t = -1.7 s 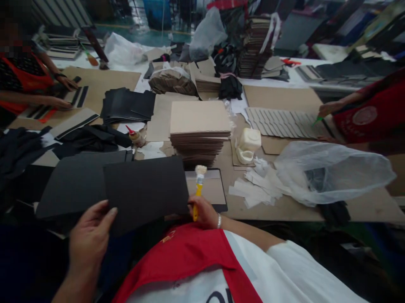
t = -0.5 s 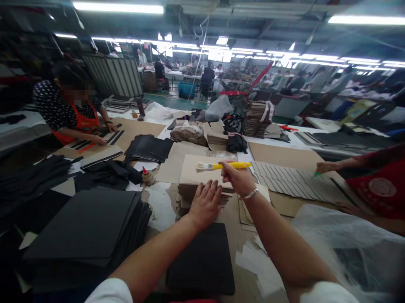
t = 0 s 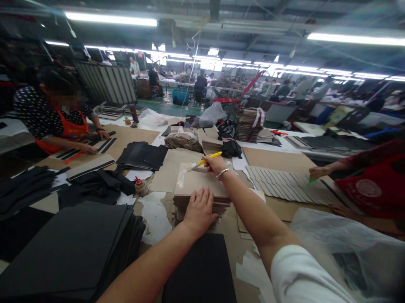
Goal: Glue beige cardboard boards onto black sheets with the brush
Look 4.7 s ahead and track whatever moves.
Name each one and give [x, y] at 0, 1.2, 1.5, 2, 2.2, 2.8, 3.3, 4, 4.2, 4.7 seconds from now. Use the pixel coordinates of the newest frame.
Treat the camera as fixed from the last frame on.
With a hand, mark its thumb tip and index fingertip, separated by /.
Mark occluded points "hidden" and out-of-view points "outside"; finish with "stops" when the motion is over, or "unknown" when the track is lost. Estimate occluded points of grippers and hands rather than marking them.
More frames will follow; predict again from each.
yellow-handled glue brush: [206, 160] [239, 176] [196, 263] [196, 242] [228, 245] [273, 254] [268, 229] [250, 217] [267, 246] [238, 272]
beige cardboard board: [201, 180] [201, 180] [201, 180] [201, 180] [201, 180] [201, 180] [204, 180] [200, 183] [210, 221] [199, 269]
left hand: [217, 214]/[213, 192] [211, 232]/[212, 221] outside/[211, 296] outside/[211, 293] outside/[211, 292] [219, 222]/[219, 211] [215, 197]/[214, 188] [183, 216]/[177, 207] [170, 237]/[172, 231] [170, 275]/[169, 278]
right hand: [203, 157]/[204, 160] [238, 176]/[231, 176] [192, 262]/[192, 264] [196, 238]/[195, 239] [225, 244]/[224, 245] [270, 256]/[264, 245] [261, 225]/[256, 219] [237, 218]/[241, 214] [252, 247]/[255, 243] [231, 280]/[229, 276]

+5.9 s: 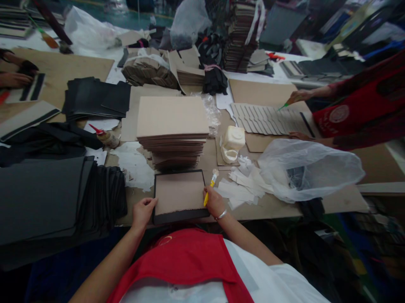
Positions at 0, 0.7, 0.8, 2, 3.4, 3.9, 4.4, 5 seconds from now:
yellow-handled glue brush: [210, 188] [211, 187] [211, 187] [205, 177] [209, 178] [182, 175] [241, 182] [229, 196]
left hand: [157, 199]/[156, 201] [155, 198]/[155, 200] [155, 198]/[155, 201] [183, 202]/[182, 190] [174, 205]/[176, 193] [177, 206]/[178, 196] stops
right hand: [204, 192]/[203, 191] [203, 191]/[205, 188] [202, 191]/[205, 188] [205, 174]/[201, 174] [201, 179]/[201, 173] [181, 173]/[181, 174] [235, 183]/[232, 178] [226, 200]/[222, 195]

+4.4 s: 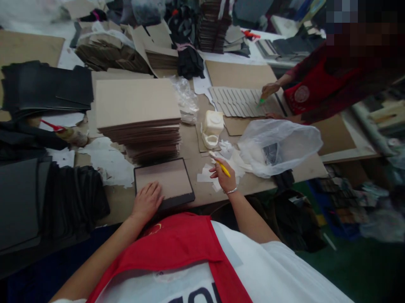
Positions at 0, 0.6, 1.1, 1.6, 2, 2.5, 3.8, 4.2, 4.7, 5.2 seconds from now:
yellow-handled glue brush: [220, 164] [213, 180] [201, 177] [192, 163] [188, 156] [191, 160] [184, 174] [187, 156] [187, 153] [191, 158]
thin white strip: hidden [206, 180] [188, 184] [162, 174] [158, 168] [163, 175] [159, 181] [159, 169] [158, 167] [164, 166]
left hand: [162, 196]/[162, 186] [163, 196]/[163, 187] [186, 186]/[186, 178] [144, 177]/[146, 180] [140, 171]/[140, 176] [144, 182]/[144, 186] [145, 180]/[146, 184] [139, 172]/[140, 177] [139, 170]/[140, 176] [154, 173]/[152, 164]
right hand: [214, 165]/[212, 161] [211, 183]/[207, 180] [195, 185]/[193, 180] [183, 169]/[185, 164] [178, 162]/[181, 157] [186, 160]/[188, 156] [176, 183]/[178, 178] [178, 162]/[182, 158] [177, 160]/[181, 155] [182, 163]/[182, 159]

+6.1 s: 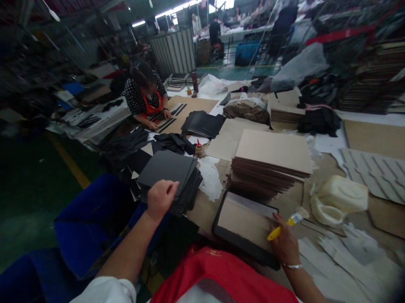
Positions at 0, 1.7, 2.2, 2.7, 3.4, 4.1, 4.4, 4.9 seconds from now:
yellow-handled glue brush: [287, 225] [292, 242] [296, 245] [360, 229] [336, 192] [303, 143] [275, 130] [350, 142]
black sheet: [168, 171] [225, 214] [247, 227] stops
left hand: [178, 185]/[176, 184] [198, 209]/[196, 205] [227, 220]/[220, 219] [234, 235]/[229, 213] [227, 222]/[227, 208] [283, 181]/[288, 165] [281, 178]/[286, 165] [285, 172]/[284, 164]
right hand: [272, 228]/[272, 218] [282, 237]/[280, 237] [282, 245]/[284, 240] [360, 227]/[353, 226] unknown

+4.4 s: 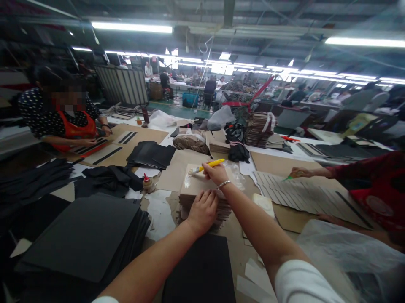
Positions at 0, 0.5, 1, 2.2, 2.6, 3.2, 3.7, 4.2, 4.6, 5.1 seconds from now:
yellow-handled glue brush: [207, 166] [251, 173] [284, 196] [250, 199] [278, 227] [252, 279] [240, 267] [241, 266] [240, 267] [237, 263]
beige cardboard board: [208, 181] [208, 181] [210, 183] [196, 164] [222, 189] [206, 269] [198, 262] stops
left hand: [218, 209]/[219, 195] [220, 202]/[218, 194] [220, 198]/[218, 191] [185, 177]/[180, 186] [213, 216]/[200, 200] [174, 275]/[174, 282] [171, 270]/[169, 280] [173, 270]/[168, 280] [174, 270]/[169, 281] [171, 268]/[167, 277]
right hand: [203, 164]/[204, 168] [247, 171]/[247, 174] [282, 191]/[274, 187] [236, 199]/[241, 196] [259, 224]/[269, 220] [240, 282]/[245, 277] [228, 269]/[233, 265] [230, 270]/[233, 265] [229, 270]/[232, 264] [226, 268]/[229, 261]

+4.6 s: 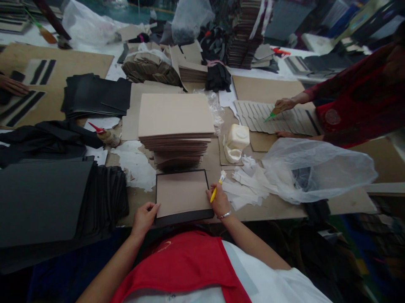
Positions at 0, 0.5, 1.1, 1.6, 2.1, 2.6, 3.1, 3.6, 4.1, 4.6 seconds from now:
yellow-handled glue brush: [217, 187] [215, 185] [191, 181] [201, 175] [243, 189] [228, 196] [224, 193] [216, 176] [207, 167] [212, 168]
thin white strip: hidden hidden hidden hidden hidden [224, 193] [209, 197] [184, 184] [179, 177] [180, 177]
left hand: [159, 204]/[157, 211] [156, 203]/[155, 209] [169, 205]/[172, 196] [174, 208]/[174, 197] [181, 207]/[183, 194] [183, 205]/[183, 191] [210, 198]/[207, 194] [166, 185]/[164, 188] [162, 179]/[159, 184] [165, 182]/[161, 175]
right hand: [208, 191]/[211, 186] [205, 191]/[208, 185] [192, 177]/[189, 177] [196, 173]/[196, 175] [236, 190]/[235, 182] [225, 199]/[223, 195] [213, 203]/[216, 194] [205, 180]/[209, 175] [198, 173]/[202, 167] [200, 173]/[204, 166]

